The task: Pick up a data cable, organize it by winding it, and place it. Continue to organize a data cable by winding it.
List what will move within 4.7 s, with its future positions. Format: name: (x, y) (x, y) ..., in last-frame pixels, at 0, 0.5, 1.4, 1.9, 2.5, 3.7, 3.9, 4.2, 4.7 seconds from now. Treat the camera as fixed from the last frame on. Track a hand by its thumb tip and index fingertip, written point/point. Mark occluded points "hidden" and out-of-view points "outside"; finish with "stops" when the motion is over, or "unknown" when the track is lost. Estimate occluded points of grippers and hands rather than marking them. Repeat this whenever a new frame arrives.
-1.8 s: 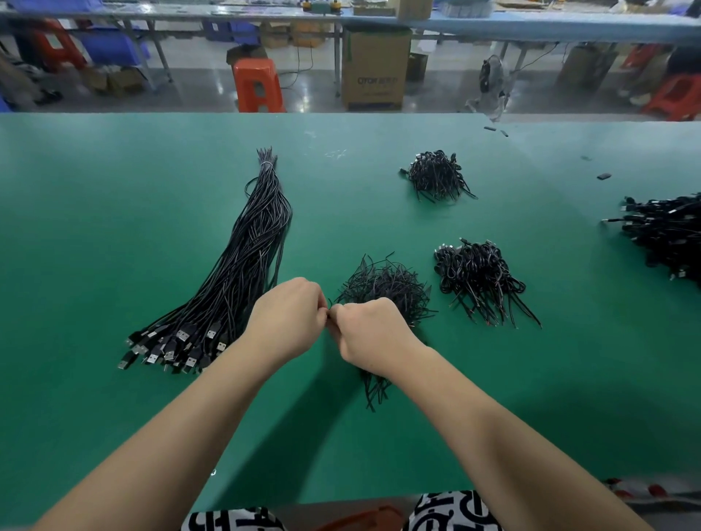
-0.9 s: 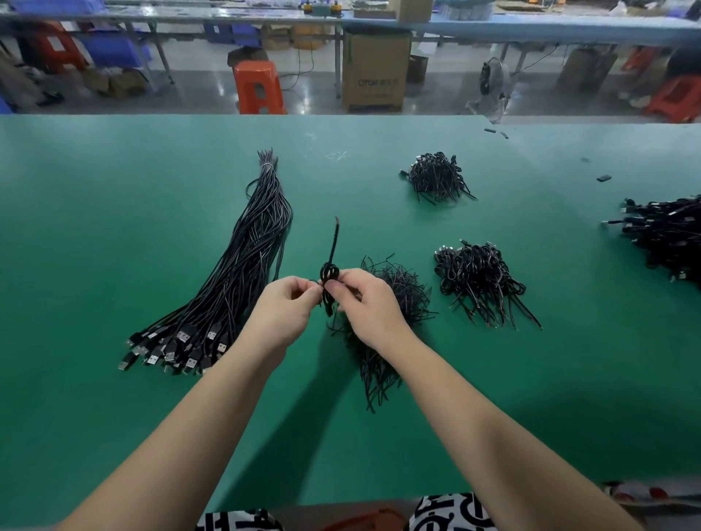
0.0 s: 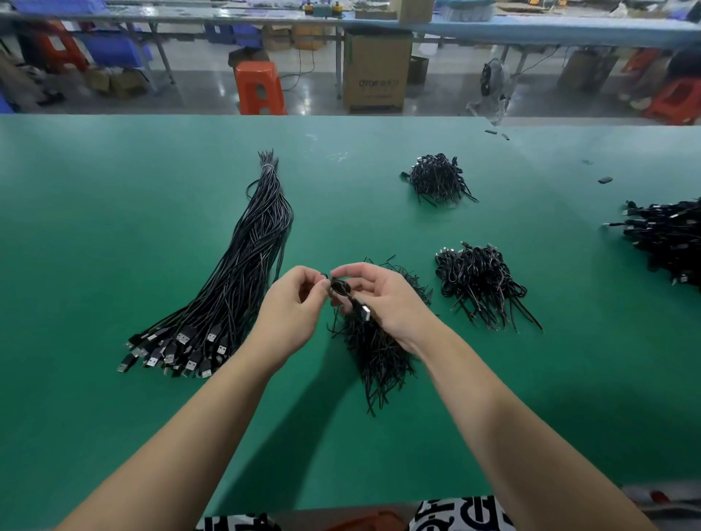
black USB cable: (344, 291) (341, 287) (345, 301) (336, 285) (336, 294) (469, 245) (470, 255) (467, 259) hidden
left hand: (324, 280)/(325, 289) (326, 281)/(328, 287) (328, 290)/(332, 297) (321, 279)/(323, 288) (320, 291)/(327, 291) (286, 321)/(277, 303) (285, 320)/(276, 303) stops
right hand: (342, 295)/(331, 280) (340, 286)/(336, 303) (337, 277)/(336, 305) (335, 296)/(329, 277) (335, 292)/(331, 317) (466, 247)/(479, 253) (470, 254)/(483, 257) (453, 259)/(479, 259) (409, 219)/(422, 239)

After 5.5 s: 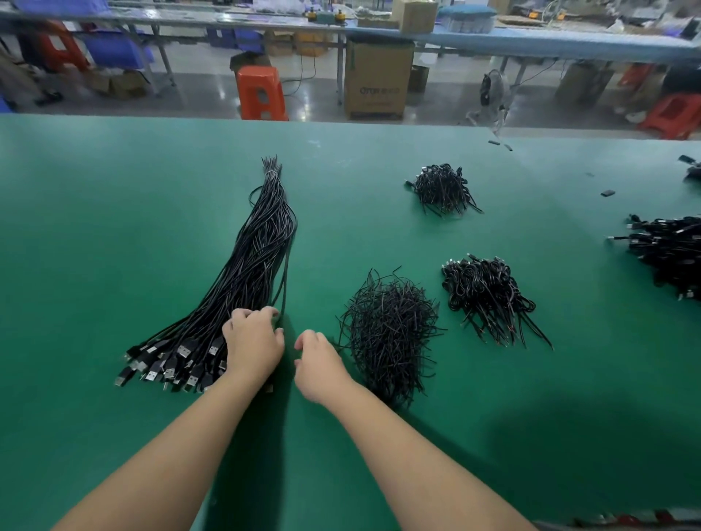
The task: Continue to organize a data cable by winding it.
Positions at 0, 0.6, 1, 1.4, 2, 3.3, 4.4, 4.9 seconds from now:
black USB cable: (283, 298) (295, 327) (306, 339) (293, 327) (291, 349) (300, 328) (298, 333) (254, 299)
left hand: (277, 328)/(274, 313) (282, 334)/(304, 330) (310, 345)/(314, 348) (301, 308)/(313, 315) (279, 294)/(294, 295) (295, 334)/(300, 373) (289, 343)/(289, 378) (227, 253)/(261, 249)
right hand: (298, 360)/(298, 345) (290, 365)/(301, 308) (298, 362)/(296, 312) (268, 364)/(265, 374) (279, 319)/(270, 342) (309, 308)/(314, 330) (302, 311)/(308, 332) (280, 320)/(285, 346)

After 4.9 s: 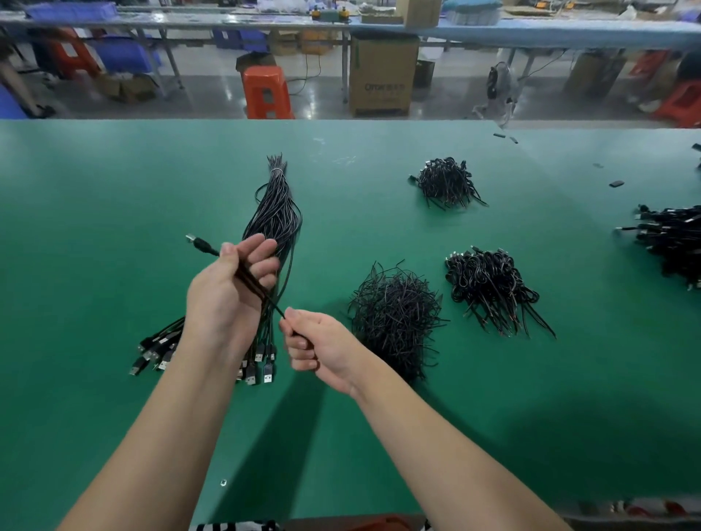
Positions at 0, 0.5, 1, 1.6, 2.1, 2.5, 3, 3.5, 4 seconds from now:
black USB cable: (259, 289) (293, 284) (272, 271) (295, 293) (309, 309) (314, 304) (302, 298) (294, 306) (290, 297)
left hand: (233, 246)/(265, 241) (291, 292)/(303, 315) (258, 240)/(291, 238) (294, 261)/(313, 277) (319, 290)/(334, 315) (318, 285)/(329, 313) (309, 284)/(289, 317) (315, 306)/(303, 321) (306, 295)/(303, 306)
right hand: (284, 310)/(289, 334) (300, 267)/(310, 292) (294, 293)/(294, 315) (289, 319)/(292, 297) (302, 337)/(311, 321) (298, 329)/(318, 313) (310, 324)/(306, 307) (308, 327)/(310, 322) (307, 310)/(303, 318)

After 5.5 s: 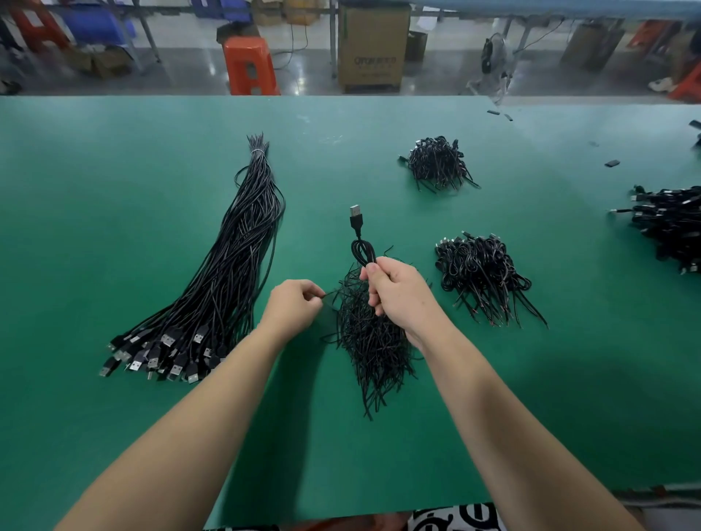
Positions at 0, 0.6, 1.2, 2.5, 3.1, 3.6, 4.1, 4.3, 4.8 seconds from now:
black USB cable: (366, 261) (317, 282) (320, 294) (308, 309) (307, 308) (313, 297) (317, 296) (316, 308) (315, 292)
black twist tie: (330, 293) (312, 289) (327, 284) hidden hidden hidden (313, 293) (314, 302) (305, 295)
left hand: (311, 298)/(323, 297) (308, 287)/(313, 294) (297, 297)/(314, 300) (306, 295)/(300, 312) (299, 294)/(300, 298) (297, 299)/(291, 299) (303, 295)/(298, 299) (299, 300)/(292, 310) (299, 297)/(294, 305)
right hand: (373, 264)/(362, 283) (321, 287)/(308, 298) (321, 293)/(326, 313) (303, 315)/(317, 319) (314, 316)/(321, 322) (309, 308)/(305, 311) (311, 293)/(305, 302) (310, 304)/(304, 313) (309, 300)/(303, 290)

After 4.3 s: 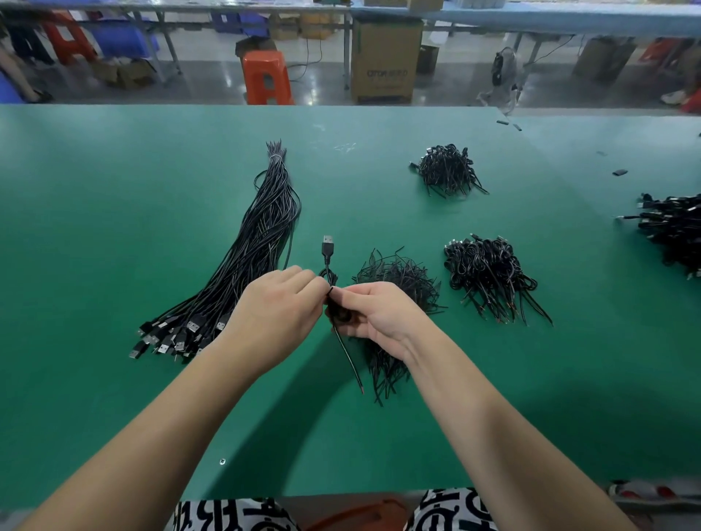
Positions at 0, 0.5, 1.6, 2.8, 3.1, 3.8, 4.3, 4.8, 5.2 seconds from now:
black USB cable: (333, 296) (332, 280) (334, 286) (326, 287) (329, 283) (331, 283) (395, 260) (496, 237) (489, 246)
left hand: (318, 287)/(311, 296) (318, 285)/(313, 291) (303, 289)/(317, 292) (306, 283)/(309, 283) (309, 280)/(315, 283) (318, 276)/(310, 271) (277, 288)/(263, 266) (273, 302)/(260, 279) (275, 303)/(261, 278)
right hand: (327, 292)/(321, 300) (327, 289)/(321, 278) (330, 282)/(321, 284) (332, 298)/(316, 276) (330, 278)/(326, 303) (330, 280)/(318, 298) (389, 256)/(395, 271) (500, 236)/(507, 242) (484, 246)/(502, 249)

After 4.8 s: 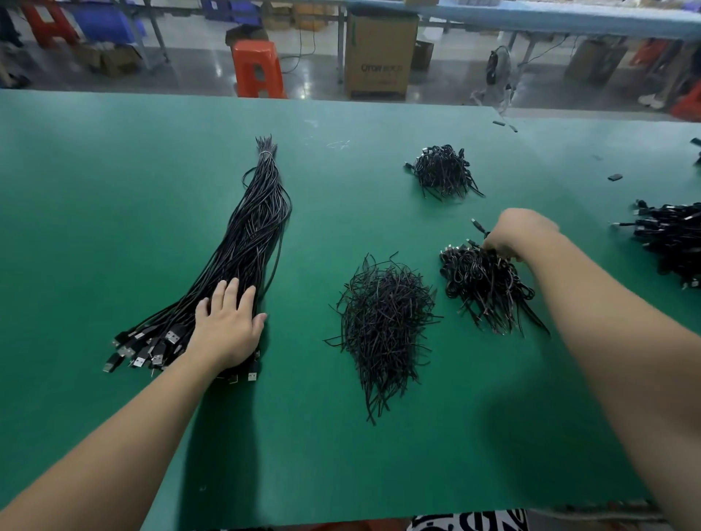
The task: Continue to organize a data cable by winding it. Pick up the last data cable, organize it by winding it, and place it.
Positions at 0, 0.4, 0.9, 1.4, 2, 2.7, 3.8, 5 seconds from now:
black USB cable: hidden hidden hidden (249, 316) (271, 291) (287, 308) (303, 319) (280, 274)
left hand: (260, 310)/(247, 285) (263, 311)/(249, 283) (247, 322)/(251, 287) (239, 314)/(255, 312) (255, 326)/(257, 317) (270, 291)/(277, 274) (305, 240)/(331, 245) (251, 236)/(281, 241)
right hand: (499, 244)/(506, 250) (481, 253)/(501, 257) (371, 232)/(388, 250) (246, 345)/(243, 316) (269, 298)/(271, 303) (292, 225)/(270, 299) (298, 262)/(287, 283) (295, 277)/(300, 306)

